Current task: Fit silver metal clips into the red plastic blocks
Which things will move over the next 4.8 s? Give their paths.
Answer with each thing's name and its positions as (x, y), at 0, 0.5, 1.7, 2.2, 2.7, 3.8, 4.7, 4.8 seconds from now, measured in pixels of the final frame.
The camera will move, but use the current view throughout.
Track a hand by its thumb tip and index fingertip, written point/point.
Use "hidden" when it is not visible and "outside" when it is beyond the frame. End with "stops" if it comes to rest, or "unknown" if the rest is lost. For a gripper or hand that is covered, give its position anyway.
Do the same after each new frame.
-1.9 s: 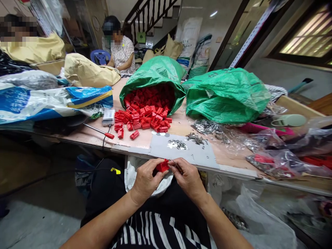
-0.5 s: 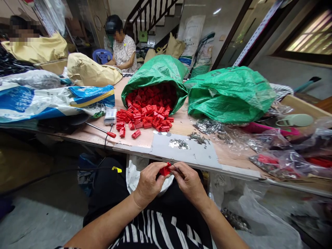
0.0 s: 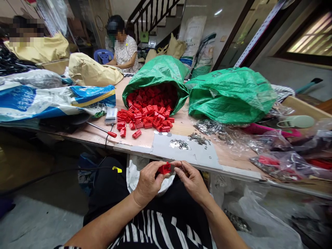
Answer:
red plastic block: (164, 169) (165, 169) (164, 169) (159, 160) (159, 152) stops
small yellow-handled metal pick: (175, 165) (180, 166) (177, 170) (171, 164) (169, 156) stops
left hand: (167, 171)/(168, 164) (168, 171)/(168, 165) (167, 172)/(167, 166) (160, 162)/(162, 154) (159, 154)/(163, 145) stops
right hand: (175, 167)/(171, 166) (173, 167)/(174, 170) (169, 171)/(173, 173) (172, 164)/(167, 165) (170, 157)/(167, 154) (165, 156)/(161, 156) stops

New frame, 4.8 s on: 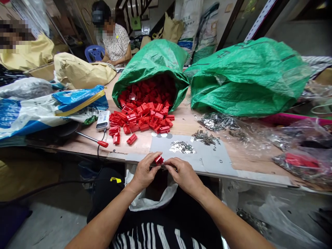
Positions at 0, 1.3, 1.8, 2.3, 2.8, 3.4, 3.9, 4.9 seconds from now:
left hand: (159, 165)/(162, 153) (157, 166)/(158, 158) (159, 167)/(158, 159) (160, 166)/(160, 157) (159, 164)/(161, 155) (160, 164)/(161, 155) (159, 164)/(161, 154) (163, 165)/(158, 157)

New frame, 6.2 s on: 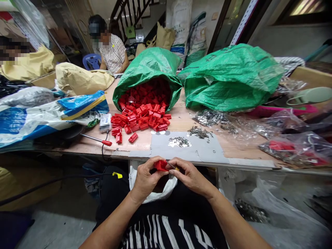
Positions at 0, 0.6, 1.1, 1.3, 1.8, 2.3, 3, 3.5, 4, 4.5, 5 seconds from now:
red plastic block: (161, 165) (163, 168) (162, 169) (163, 170) (163, 169) (163, 169) (163, 171) stops
left hand: (168, 171)/(164, 161) (168, 172)/(167, 162) (165, 170)/(166, 163) (166, 170)/(168, 164) (167, 171)/(167, 163) (168, 172)/(168, 163) (169, 173)/(167, 165) (169, 174)/(168, 167) (167, 174)/(166, 165) stops
right hand: (169, 171)/(166, 169) (171, 170)/(170, 171) (171, 170)/(171, 172) (172, 170)/(170, 173) (173, 170)/(170, 172) (176, 173)/(171, 174) (175, 174)/(171, 175) (175, 174)/(173, 176) (174, 173)/(172, 175) (171, 172)/(171, 173) (170, 171)/(172, 174)

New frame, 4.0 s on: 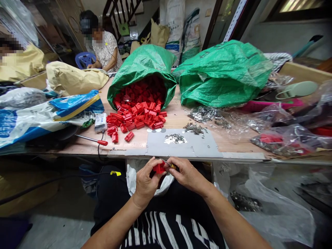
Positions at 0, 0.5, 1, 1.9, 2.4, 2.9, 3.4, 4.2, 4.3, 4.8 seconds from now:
right hand: (169, 169)/(167, 171) (166, 168)/(167, 169) (166, 167)/(168, 170) (166, 166)/(166, 167) (166, 166)/(167, 168) (165, 165)/(168, 167) (163, 165)/(169, 169) (162, 165)/(168, 169) (162, 165)/(168, 169) (164, 169)/(169, 171)

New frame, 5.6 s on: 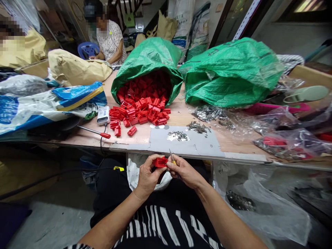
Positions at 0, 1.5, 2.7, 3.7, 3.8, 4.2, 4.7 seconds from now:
red plastic block: (161, 163) (156, 146) stops
small yellow-handled metal pick: (173, 159) (163, 151) hidden (163, 151) stops
left hand: (166, 167)/(162, 158) (156, 151)/(161, 138) (155, 150)/(161, 138) (156, 149)/(160, 137) (155, 149)/(160, 138) (156, 150)/(160, 137) (157, 151)/(159, 140)
right hand: (167, 162)/(171, 164) (165, 153)/(161, 151) stops

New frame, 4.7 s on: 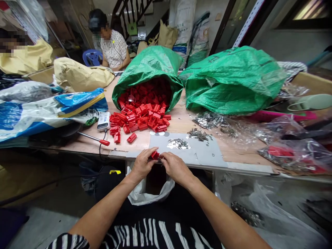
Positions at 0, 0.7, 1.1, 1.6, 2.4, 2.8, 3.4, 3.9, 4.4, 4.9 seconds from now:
red plastic block: (155, 155) (159, 176) (160, 179) (159, 181) (160, 179) (156, 173) (156, 174) (155, 172) (152, 155) (156, 150)
small yellow-handled metal pick: (162, 158) (169, 169) (170, 171) (170, 172) (195, 142) (182, 159) (171, 168) (172, 169) (172, 160) (169, 155)
left hand: (156, 159)/(158, 148) (156, 169)/(158, 169) (155, 171)/(160, 174) (157, 174)/(159, 177) (159, 174)/(158, 176) (163, 177)/(157, 168) (165, 180)/(160, 166) (163, 176)/(157, 164) (156, 159)/(155, 150) (159, 155)/(160, 143)
right hand: (163, 159)/(159, 159) (163, 181)/(162, 166) (158, 188)/(160, 179) (166, 185)/(164, 174) (193, 147)/(193, 148) (174, 159)/(175, 159) (160, 170)/(163, 169) (165, 169)/(165, 171) (168, 162)/(164, 157) (166, 155)/(163, 155)

